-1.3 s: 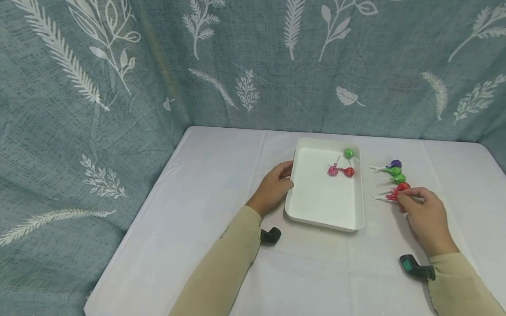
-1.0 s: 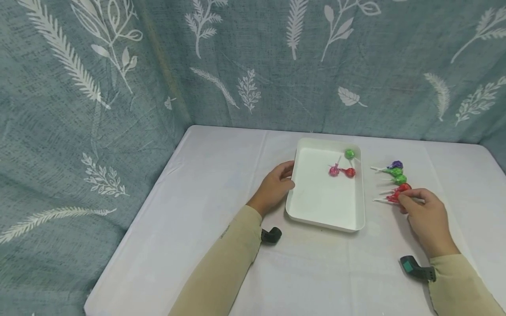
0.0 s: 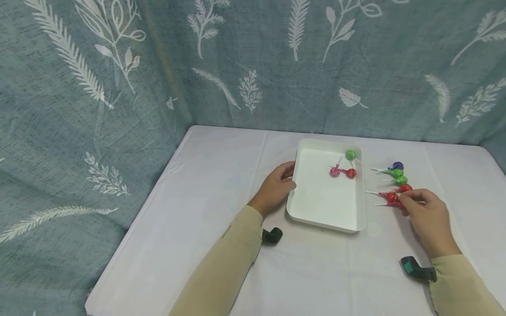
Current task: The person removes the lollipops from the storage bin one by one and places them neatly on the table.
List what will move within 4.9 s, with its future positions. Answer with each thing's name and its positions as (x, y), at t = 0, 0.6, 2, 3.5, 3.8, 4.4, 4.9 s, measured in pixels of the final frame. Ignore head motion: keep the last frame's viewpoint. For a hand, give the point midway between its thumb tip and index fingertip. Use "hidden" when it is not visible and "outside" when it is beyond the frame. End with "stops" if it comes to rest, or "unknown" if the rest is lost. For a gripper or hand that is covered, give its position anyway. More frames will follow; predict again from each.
pink lollipop: (335, 171) (335, 171) (335, 171) (328, 171) (330, 166) (352, 157) (365, 166)
right hand: (386, 193) (384, 182) (322, 163) (311, 171) (313, 167) (335, 154) (348, 161)

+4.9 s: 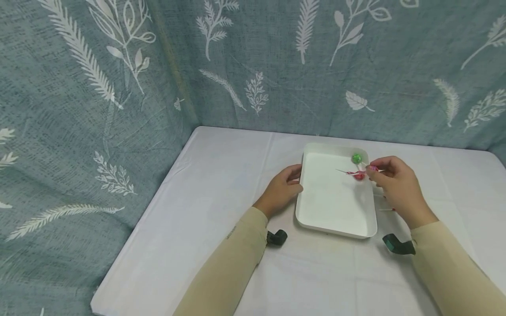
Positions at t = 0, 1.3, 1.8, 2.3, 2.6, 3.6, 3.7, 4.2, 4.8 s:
pink lollipop: (371, 169) (410, 195) (412, 208) (407, 213) (407, 213) (404, 214) (404, 214) (404, 214) (403, 219)
right hand: (354, 164) (394, 191) (393, 201) (393, 207) (393, 208) (394, 209) (394, 209) (394, 209) (392, 213)

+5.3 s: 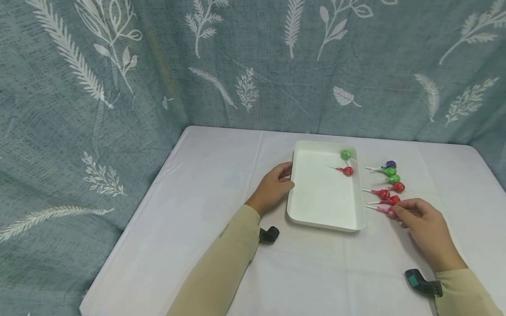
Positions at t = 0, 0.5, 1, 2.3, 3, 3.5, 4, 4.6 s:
red lollipop: (346, 171) (346, 171) (346, 171) (346, 171) (344, 165) (337, 169) (328, 189) (329, 188)
right hand: (379, 203) (380, 201) (375, 184) (328, 169) (324, 171) (317, 175) (314, 187) (316, 186)

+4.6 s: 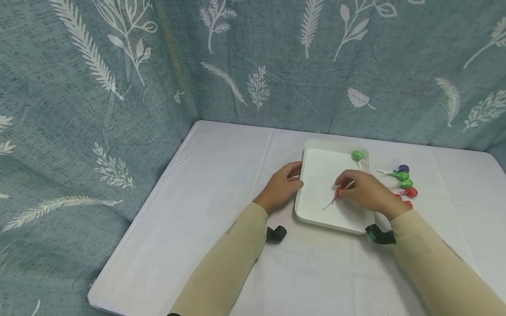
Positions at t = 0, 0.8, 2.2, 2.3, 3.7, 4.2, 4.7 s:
red lollipop: (338, 192) (357, 181) (392, 198) (393, 198) (393, 202) stops
right hand: (324, 189) (343, 177) (382, 197) stops

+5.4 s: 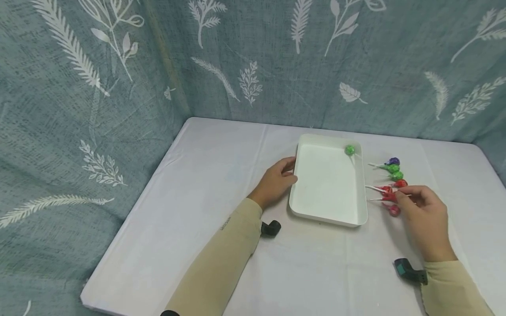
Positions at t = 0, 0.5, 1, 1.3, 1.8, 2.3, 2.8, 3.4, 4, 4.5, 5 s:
red lollipop: (391, 195) (393, 206) (393, 213) (384, 227) stops
right hand: (385, 190) (386, 200) (384, 209) (379, 211) (380, 211) (382, 204) (369, 190) (341, 173) (327, 159) (328, 159) (325, 165)

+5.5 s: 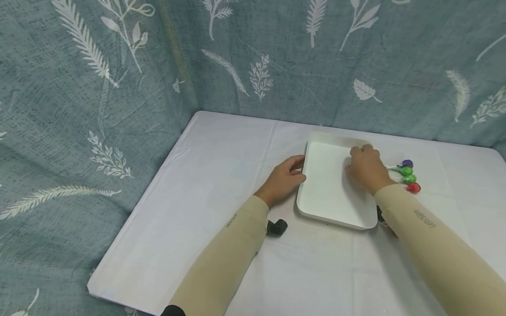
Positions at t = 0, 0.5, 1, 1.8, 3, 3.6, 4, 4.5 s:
green lollipop: hidden hidden (357, 164) (363, 166) (386, 197) (394, 206) (398, 211) (400, 214)
right hand: (339, 160) (340, 164) (336, 163) (349, 163) (373, 192) (380, 202) (383, 206) (387, 210)

